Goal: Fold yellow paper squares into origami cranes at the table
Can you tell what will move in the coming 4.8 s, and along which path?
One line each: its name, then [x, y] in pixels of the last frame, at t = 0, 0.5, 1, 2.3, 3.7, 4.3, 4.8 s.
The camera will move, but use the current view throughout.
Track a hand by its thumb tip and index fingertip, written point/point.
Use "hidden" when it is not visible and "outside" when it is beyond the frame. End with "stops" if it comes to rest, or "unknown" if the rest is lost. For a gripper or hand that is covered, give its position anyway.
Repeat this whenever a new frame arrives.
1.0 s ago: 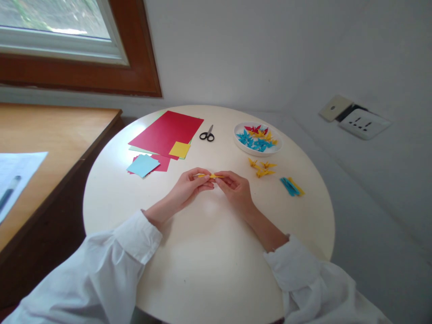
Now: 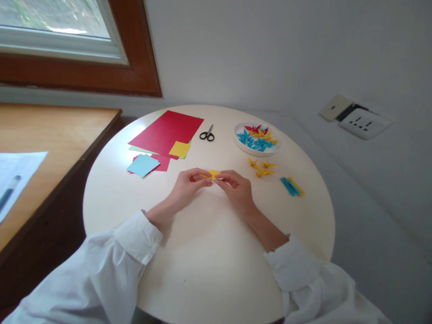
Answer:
left hand: [215, 182]/[213, 177] [213, 179]/[212, 181] [212, 179]/[210, 181] [211, 180]/[201, 175] [213, 179]/[213, 183] stops
right hand: [215, 180]/[215, 178] [215, 179]/[215, 178] [213, 179]/[216, 179] [214, 179]/[220, 179] [214, 178]/[217, 184] [215, 177]/[217, 185] [213, 181]/[214, 189]

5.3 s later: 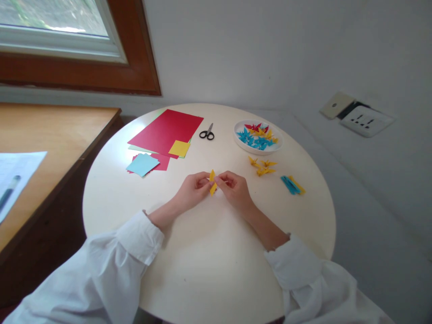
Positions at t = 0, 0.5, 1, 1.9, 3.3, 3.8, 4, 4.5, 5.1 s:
left hand: [217, 183]/[217, 187] [218, 180]/[214, 175] [212, 177]/[210, 175] [215, 178]/[214, 178] [214, 179]/[213, 179] [214, 180]/[212, 179] [214, 179]/[212, 179] [209, 179]/[212, 179] [211, 178]/[208, 180]
right hand: [215, 178]/[216, 184] [214, 178]/[215, 183] [216, 179]/[218, 174] [216, 179]/[216, 176] stops

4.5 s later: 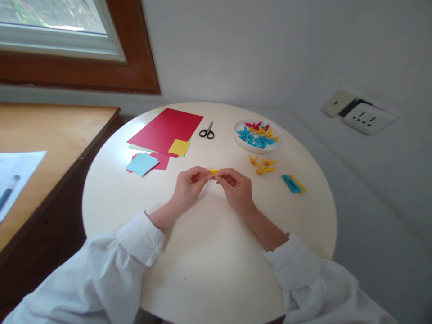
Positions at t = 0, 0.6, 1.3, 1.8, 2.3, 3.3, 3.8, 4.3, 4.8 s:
partly folded yellow origami paper: [214, 172] [213, 172] [214, 172] [216, 175] [212, 176] [212, 180] [221, 200] [213, 223] [207, 239]
left hand: [210, 178]/[212, 178] [212, 177]/[209, 179] [213, 177]/[209, 180] [214, 175]/[212, 170] [212, 178]/[213, 181] [215, 180]/[209, 187] [218, 203]/[214, 209] [214, 225]/[208, 234] [208, 243]/[205, 246]
right hand: [216, 177]/[216, 178] [214, 178]/[216, 177] [214, 177]/[218, 178] [215, 180]/[219, 181] [213, 180]/[219, 180] [215, 175]/[219, 186] [211, 194]/[219, 212] [211, 210]/[217, 228] [205, 227]/[205, 235]

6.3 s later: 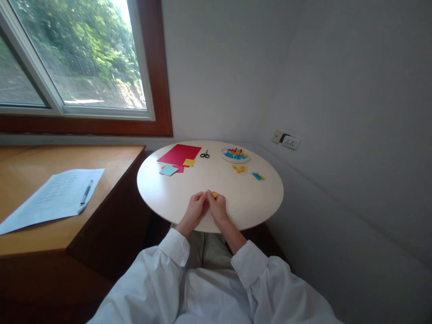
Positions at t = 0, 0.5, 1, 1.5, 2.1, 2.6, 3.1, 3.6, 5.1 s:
partly folded yellow origami paper: [214, 195] [211, 195] [206, 189] [205, 190] [205, 189] [207, 187] [208, 188] [208, 188] [203, 190]
left hand: [210, 192]/[209, 199] [209, 192]/[206, 200] [206, 191]/[205, 197] [206, 191]/[205, 191] stops
right hand: [208, 190]/[207, 200] [208, 189]/[209, 200] [207, 191]/[208, 193] [207, 192]/[208, 193] [209, 192]/[209, 192] [208, 191]/[208, 191] [207, 191]/[209, 191] [207, 192]/[209, 192] [206, 192]/[204, 191]

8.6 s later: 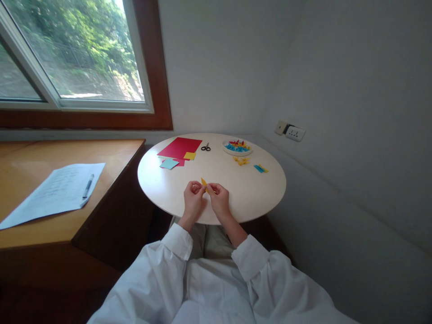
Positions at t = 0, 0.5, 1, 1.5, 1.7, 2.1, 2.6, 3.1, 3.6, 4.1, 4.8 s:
left hand: [206, 186]/[200, 186] [209, 186]/[207, 186] [204, 184]/[202, 187] [205, 185]/[203, 188] [202, 184]/[200, 187] [203, 184]/[201, 187] [209, 187]/[205, 187] [211, 183]/[207, 184] [213, 184]/[212, 188] [213, 184]/[211, 188] [214, 187]/[212, 192]
right hand: [208, 185]/[207, 186] [208, 186]/[210, 182] [204, 186]/[205, 188] [207, 185]/[206, 190] [209, 183]/[207, 188] [205, 187]/[206, 190] [211, 182]/[213, 181] [216, 178]/[215, 180] [214, 179]/[214, 185] [212, 180]/[213, 185] [211, 182]/[214, 187]

